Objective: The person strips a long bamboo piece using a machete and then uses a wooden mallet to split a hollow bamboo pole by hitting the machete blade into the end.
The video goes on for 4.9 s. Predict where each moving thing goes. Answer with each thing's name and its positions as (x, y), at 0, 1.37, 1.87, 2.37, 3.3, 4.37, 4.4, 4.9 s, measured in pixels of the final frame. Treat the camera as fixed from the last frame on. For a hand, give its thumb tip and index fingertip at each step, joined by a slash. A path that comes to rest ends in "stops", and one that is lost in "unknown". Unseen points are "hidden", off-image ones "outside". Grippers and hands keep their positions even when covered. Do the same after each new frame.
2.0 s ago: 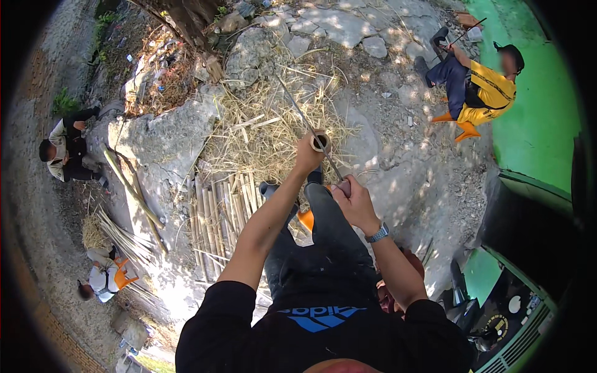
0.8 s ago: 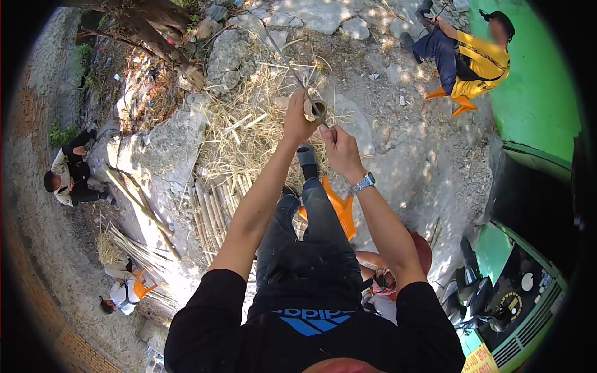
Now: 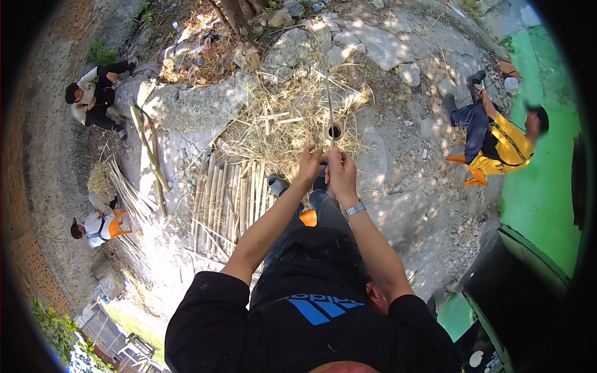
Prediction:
machete: (330, 112) (409, 82) hidden hidden (315, 107) (311, 102) (310, 104) (331, 123)
thick hollow bamboo pole: (333, 134) (352, 128) (378, 130) (397, 132) (316, 122) (318, 133) (316, 136) (325, 152)
bamboo stick mallet: hidden hidden hidden hidden (237, 121) (289, 132) (287, 136) (286, 158)
left hand: (320, 145)/(317, 143) (239, 192)/(236, 193) (230, 172)/(223, 169) (231, 166)/(226, 164) (206, 117)/(210, 118) (302, 121)/(297, 121) (299, 127)/(295, 127) (311, 149)/(305, 141)
right hand: (333, 147)/(328, 158) (411, 125)/(428, 114) unknown

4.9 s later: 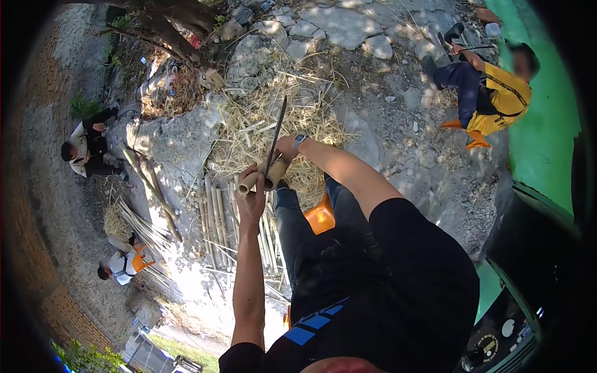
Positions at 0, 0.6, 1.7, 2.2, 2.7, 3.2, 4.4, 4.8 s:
machete: (275, 140) (290, 144) (269, 100) (290, 99) (307, 110) (309, 117) (135, 125) (271, 80)
thick hollow bamboo pole: (277, 171) (292, 159) (280, 130) (288, 132) (299, 133) (303, 136) (209, 135) (286, 104)
bamboo stick mallet: (250, 182) (310, 100) (383, 142) (436, 58) (349, 122) (360, 124) (444, 101) (425, 102)
left hand: (261, 173)/(255, 165) (276, 177)/(258, 162) (251, 135)/(243, 142) (270, 135)/(262, 139) (285, 142)/(278, 144) (287, 144)/(280, 146) (145, 205)/(156, 214) (281, 115)/(276, 121)
right hand: (284, 164)/(271, 153) (330, 117)/(335, 109) (388, 170)/(387, 170) (432, 130)/(422, 109) (366, 156)/(376, 160) (376, 162)/(383, 161) (421, 149)/(424, 154) (406, 144)/(410, 149)

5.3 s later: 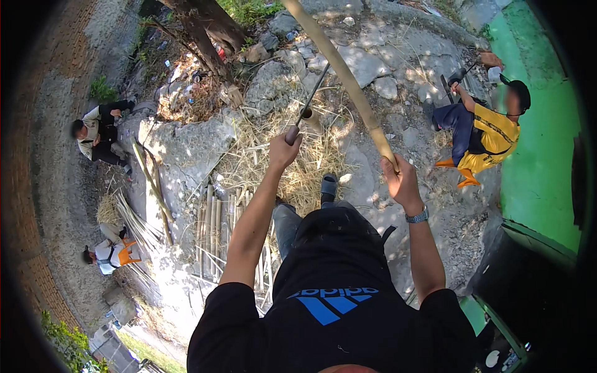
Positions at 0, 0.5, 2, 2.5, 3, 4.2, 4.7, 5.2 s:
machete: (308, 103) (321, 104) (318, 88) (327, 92) (325, 86) (336, 102) (326, 106) (334, 108)
thick hollow bamboo pole: (307, 117) (314, 125) (311, 115) (316, 112) (314, 110) (321, 121) (315, 121) (328, 118)
bamboo stick mallet: (364, 107) (357, 120) (464, 38) (369, 111) hidden (506, 66) (379, 110) (421, 97)
left hand: (301, 134)/(293, 140) (301, 141)/(295, 139) (290, 122)/(286, 125) (296, 119)/(291, 118) (299, 117)/(293, 116) (304, 131)/(298, 130) (300, 130)/(294, 130) (310, 134)/(304, 134)
right hand: (381, 158)/(388, 164) (365, 141)/(372, 149) outside/(451, 18) (369, 142)/(373, 150) unknown

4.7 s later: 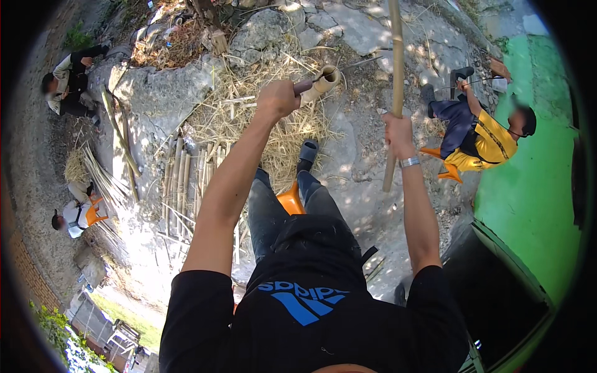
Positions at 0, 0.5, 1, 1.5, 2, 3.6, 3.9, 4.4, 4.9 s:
machete: (336, 72) (345, 76) (360, 63) (332, 87) (357, 74) (309, 81) (303, 99) (326, 77) (348, 69)
thick hollow bamboo pole: (319, 87) (335, 86) (343, 79) (358, 79) (359, 75) (298, 90) (295, 104) (312, 88) (335, 80)
bamboo stick mallet: (397, 93) (450, 97) hidden (337, 56) (339, 68) hidden (364, 82) (500, 104) (482, 65)
left hand: (299, 94)/(291, 92) (310, 100)/(303, 98) (327, 79)/(320, 77) (323, 98)/(314, 95) (329, 96)/(321, 95) (264, 103)/(260, 103) (262, 113)/(257, 112) (280, 99)/(274, 99) (305, 85)/(299, 84)
right hand: (389, 107)/(390, 115) (445, 110)/(441, 113) unknown

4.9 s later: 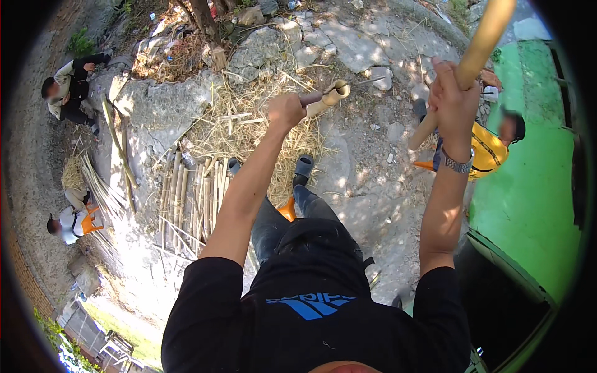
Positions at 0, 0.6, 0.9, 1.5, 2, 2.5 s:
machete: (340, 88) (356, 89) (344, 98) (325, 104) (293, 128) (327, 115)
thick hollow bamboo pole: (328, 99) (351, 97) (347, 101) (321, 109) (283, 136) (318, 126)
bamboo stick mallet: (462, 79) (465, 77) (361, 94) (361, 97) (405, 131) (363, 163)
left hand: (300, 103)/(294, 103) (330, 97)/(320, 102) (324, 103)/(314, 105) (291, 114)/(286, 111) (260, 140)/(253, 139) (313, 153)/(305, 152)
right hand: (433, 61)/(433, 83) (429, 60)/(432, 81) (358, 139)/(360, 144) (358, 134)/(360, 140) (391, 164)/(392, 170) (363, 179)/(363, 179)

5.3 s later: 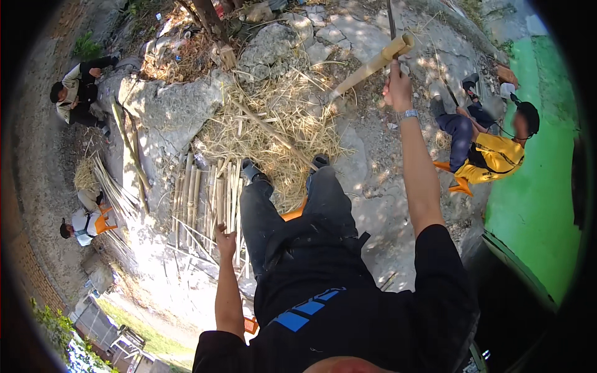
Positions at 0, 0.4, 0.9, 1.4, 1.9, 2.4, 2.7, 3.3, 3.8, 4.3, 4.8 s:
machete: (393, 33) hidden (447, 50) (357, 58) (405, 88) (421, 81) (301, 97) (300, 118) (248, 136) (203, 160) (222, 138)
thick hollow bamboo pole: (371, 67) (488, 30) (411, 62) (362, 89) (385, 138) (374, 146) (311, 145) (313, 160) (269, 181) (247, 187) (236, 179)
left hand: (236, 228)/(223, 219) (239, 227)/(229, 220) (239, 219)/(230, 211) (235, 216)/(226, 207) (338, 158)/(323, 121) (320, 159)/(301, 120) (318, 189)/(323, 172) (298, 181)/(267, 160) (282, 181)/(266, 169) (261, 191)/(242, 182) (251, 218)/(259, 202)
right hand: (397, 64)/(390, 79) (553, 84)/(534, 90) unknown

